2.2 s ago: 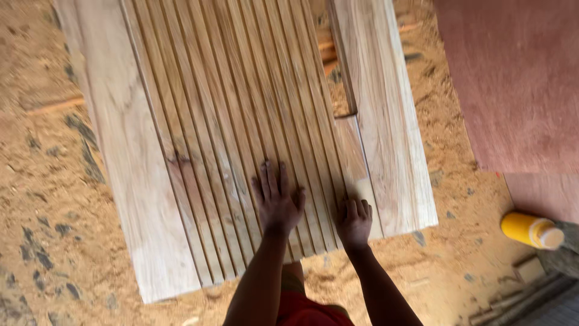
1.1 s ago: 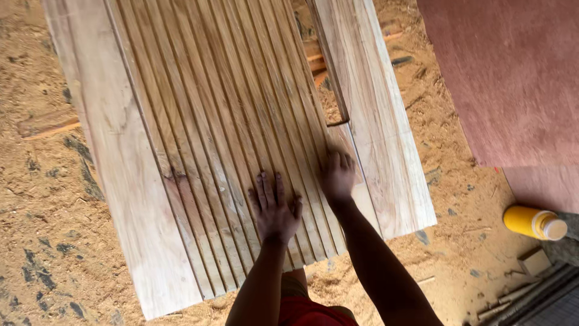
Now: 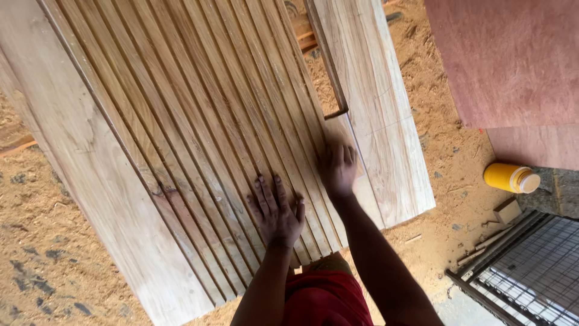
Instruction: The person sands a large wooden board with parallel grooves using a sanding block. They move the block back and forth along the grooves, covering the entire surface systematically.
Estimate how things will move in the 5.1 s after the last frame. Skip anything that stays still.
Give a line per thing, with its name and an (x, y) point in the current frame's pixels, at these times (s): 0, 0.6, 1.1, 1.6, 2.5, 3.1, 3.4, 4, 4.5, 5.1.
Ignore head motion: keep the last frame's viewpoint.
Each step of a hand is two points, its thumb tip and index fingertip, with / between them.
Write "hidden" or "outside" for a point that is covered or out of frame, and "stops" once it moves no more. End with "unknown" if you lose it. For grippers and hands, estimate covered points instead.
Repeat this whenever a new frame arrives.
small dark sanding block: (327, 152) (341, 184) (334, 170) (325, 145) (333, 152) (335, 174) (348, 204) (345, 186) (352, 203) (346, 195)
left hand: (301, 197)/(275, 174) (302, 196)/(276, 172) (302, 196)/(275, 173) (301, 195)/(274, 171) (302, 194)/(276, 170) (302, 192)/(275, 169) (302, 193)/(276, 170) (303, 193)/(277, 171) (304, 193)/(279, 170) (351, 207)/(332, 194)
right hand: (330, 147)/(330, 144) (342, 171)/(343, 170) (336, 163)/(337, 161) (327, 137)/(327, 135) (332, 145)/(332, 147) (332, 169)/(334, 170) (342, 197)/(345, 198) (346, 183)/(348, 184) (351, 199)/(354, 201) (371, 180)/(369, 180)

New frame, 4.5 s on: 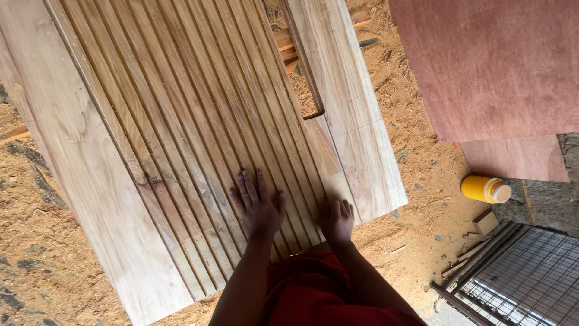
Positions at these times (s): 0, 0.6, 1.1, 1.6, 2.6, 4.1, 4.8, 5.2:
small dark sanding block: (327, 205) (322, 198) (318, 192) (314, 184) (304, 163) hidden hidden hidden
left hand: (280, 194)/(257, 171) (326, 209)/(308, 196) (321, 193)/(312, 187) (318, 185)/(314, 180) (307, 161)/(308, 160) (280, 104)/(280, 99) (263, 70)/(261, 64) (277, 102)/(274, 94)
right hand: (325, 200)/(328, 203) (344, 184)/(343, 183) (339, 145)/(348, 118) (342, 151)/(351, 122) (343, 151)/(351, 121) (342, 150)/(350, 121) (341, 151)/(350, 124) (340, 146)/(350, 121)

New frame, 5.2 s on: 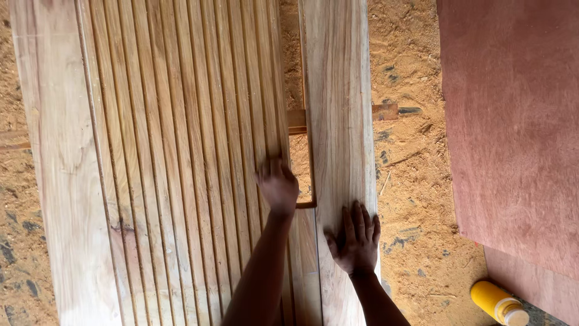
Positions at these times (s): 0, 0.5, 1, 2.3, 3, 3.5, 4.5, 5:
small dark sanding block: hidden (279, 188) (278, 212) (275, 169) (272, 201) (265, 153) (278, 118) (279, 109)
left hand: (278, 159)/(278, 149) (282, 190)/(284, 187) (199, 154)/(166, 135) (198, 137)/(166, 117) (196, 141)/(163, 121) (194, 151)/(163, 132) (201, 148)/(169, 127) (201, 145)/(170, 125)
right hand: (327, 230)/(347, 206) (328, 233)/(349, 207) (319, 224)/(338, 207) (272, 168)/(275, 176) (268, 198)/(271, 201) (261, 154)/(266, 154) (275, 127)/(278, 123) (276, 116)/(284, 103)

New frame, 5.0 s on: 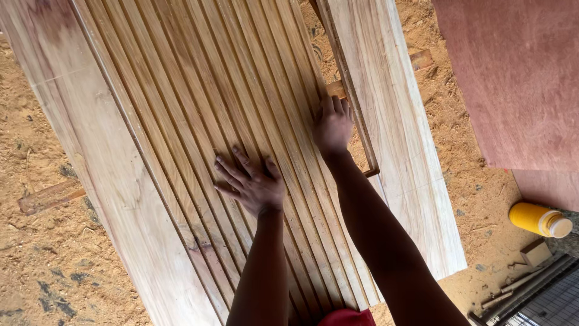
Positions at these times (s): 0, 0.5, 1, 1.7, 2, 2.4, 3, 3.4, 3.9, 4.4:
small dark sanding block: (323, 104) (327, 104) (319, 83) (333, 136) (361, 225) (341, 198) (330, 180) (338, 181) (332, 154) (318, 132)
right hand: (322, 112)/(327, 97) (332, 120)/(334, 109) (321, 88)/(322, 85) (328, 138)/(336, 138) (361, 221)/(359, 222) (339, 194)/(340, 195) (323, 178)/(327, 178) (335, 181)/(336, 180) (326, 150)/(329, 146) (317, 131)/(315, 134)

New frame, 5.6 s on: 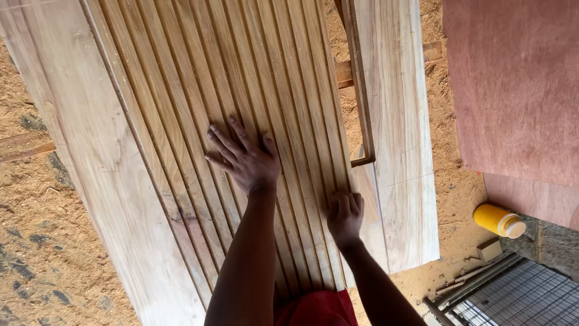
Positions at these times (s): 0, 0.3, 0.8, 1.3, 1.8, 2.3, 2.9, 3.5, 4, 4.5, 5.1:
small dark sanding block: (337, 198) (324, 96) (321, 60) (346, 225) (328, 186) (329, 189) (332, 185) (331, 185) (331, 180) (327, 153) (320, 131)
right hand: (334, 193)/(333, 193) (321, 101)/(321, 104) (319, 63)/(317, 66) (346, 221)/(345, 225) (325, 184)/(325, 188) (327, 184)/(326, 185) (330, 183)/(329, 185) (329, 182)/(331, 183) (333, 181)/(331, 174) (325, 161)/(327, 156) (292, 27)/(295, 11)

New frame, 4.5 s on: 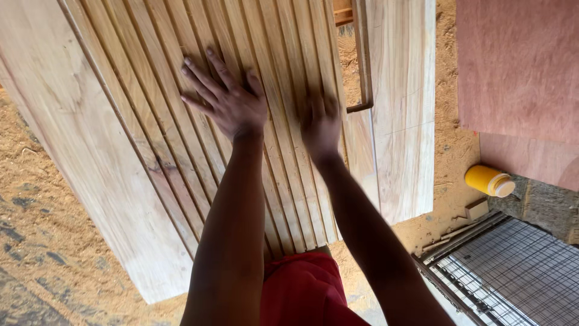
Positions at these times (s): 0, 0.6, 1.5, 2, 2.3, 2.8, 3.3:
small dark sanding block: (311, 103) (303, 77) (289, 32) (297, 64) (300, 76) (327, 203) (314, 180)
left hand: (249, 75)/(209, 57) (241, 64)/(197, 46) (239, 64)/(193, 41) (239, 65)/(193, 42) (240, 67)/(194, 45) (246, 73)/(203, 54) (245, 68)/(204, 49)
right hand: (310, 112)/(312, 107) outside (286, 21)/(283, 19) (298, 71)/(292, 67) (300, 72)/(294, 70) (323, 188)/(324, 191) (312, 178)/(312, 180)

